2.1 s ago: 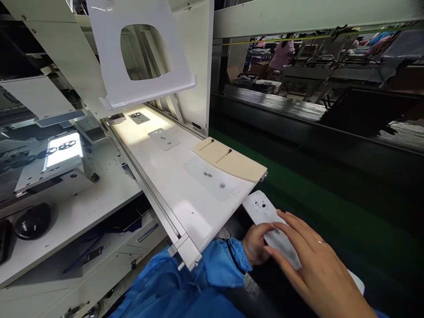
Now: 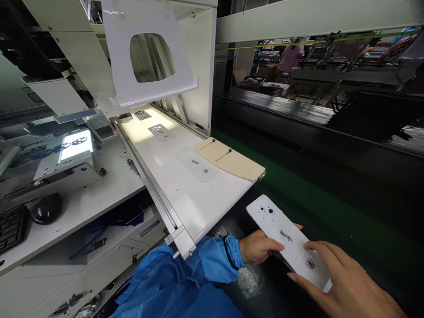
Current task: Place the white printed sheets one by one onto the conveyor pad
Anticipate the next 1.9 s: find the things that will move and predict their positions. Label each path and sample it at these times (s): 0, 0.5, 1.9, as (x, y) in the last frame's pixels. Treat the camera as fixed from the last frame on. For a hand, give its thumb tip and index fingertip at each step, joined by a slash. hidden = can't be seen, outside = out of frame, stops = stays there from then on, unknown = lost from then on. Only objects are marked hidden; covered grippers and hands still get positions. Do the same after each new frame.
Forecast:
right hand: (293, 265)/(303, 249) (295, 241)/(305, 232) (289, 250)/(294, 220)

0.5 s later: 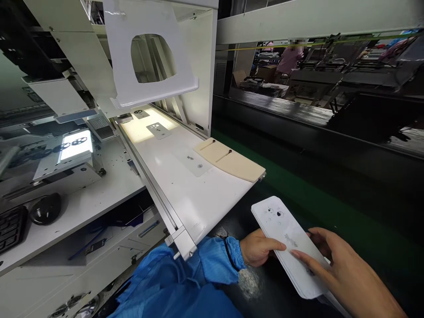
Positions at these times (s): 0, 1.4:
right hand: (295, 242)/(306, 233) (290, 250)/(295, 220)

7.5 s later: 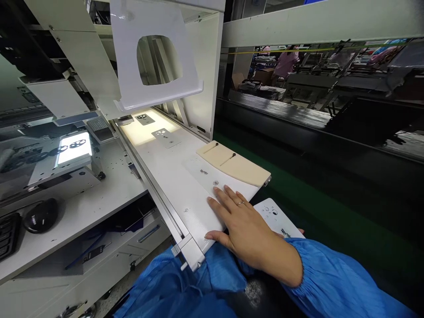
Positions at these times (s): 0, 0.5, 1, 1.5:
stack of white printed sheets: hidden hidden (284, 230) (313, 259)
right hand: (205, 234)/(209, 197) (202, 229)/(209, 194) (283, 247)/(285, 230) (330, 284)/(331, 265)

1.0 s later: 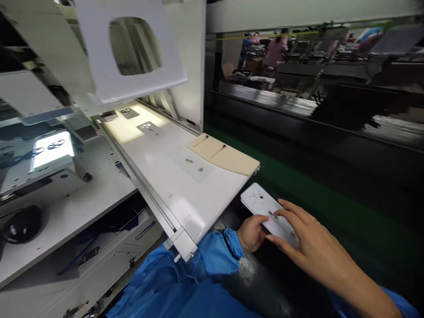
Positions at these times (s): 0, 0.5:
stack of white printed sheets: (272, 215) (299, 238)
left hand: (270, 209)/(278, 209) (264, 217)/(254, 185)
right hand: (271, 230)/(273, 215) (314, 259)/(315, 241)

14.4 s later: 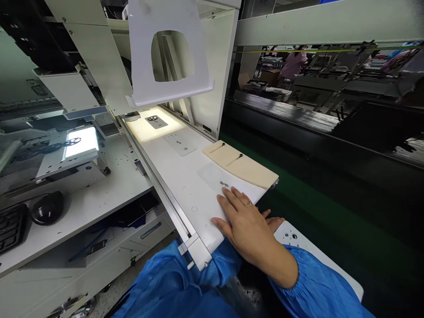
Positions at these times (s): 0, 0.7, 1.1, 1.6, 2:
right hand: (212, 217)/(219, 195) (275, 247)/(267, 236) (305, 271)/(304, 254) (302, 262)/(304, 257) (303, 266)/(305, 256)

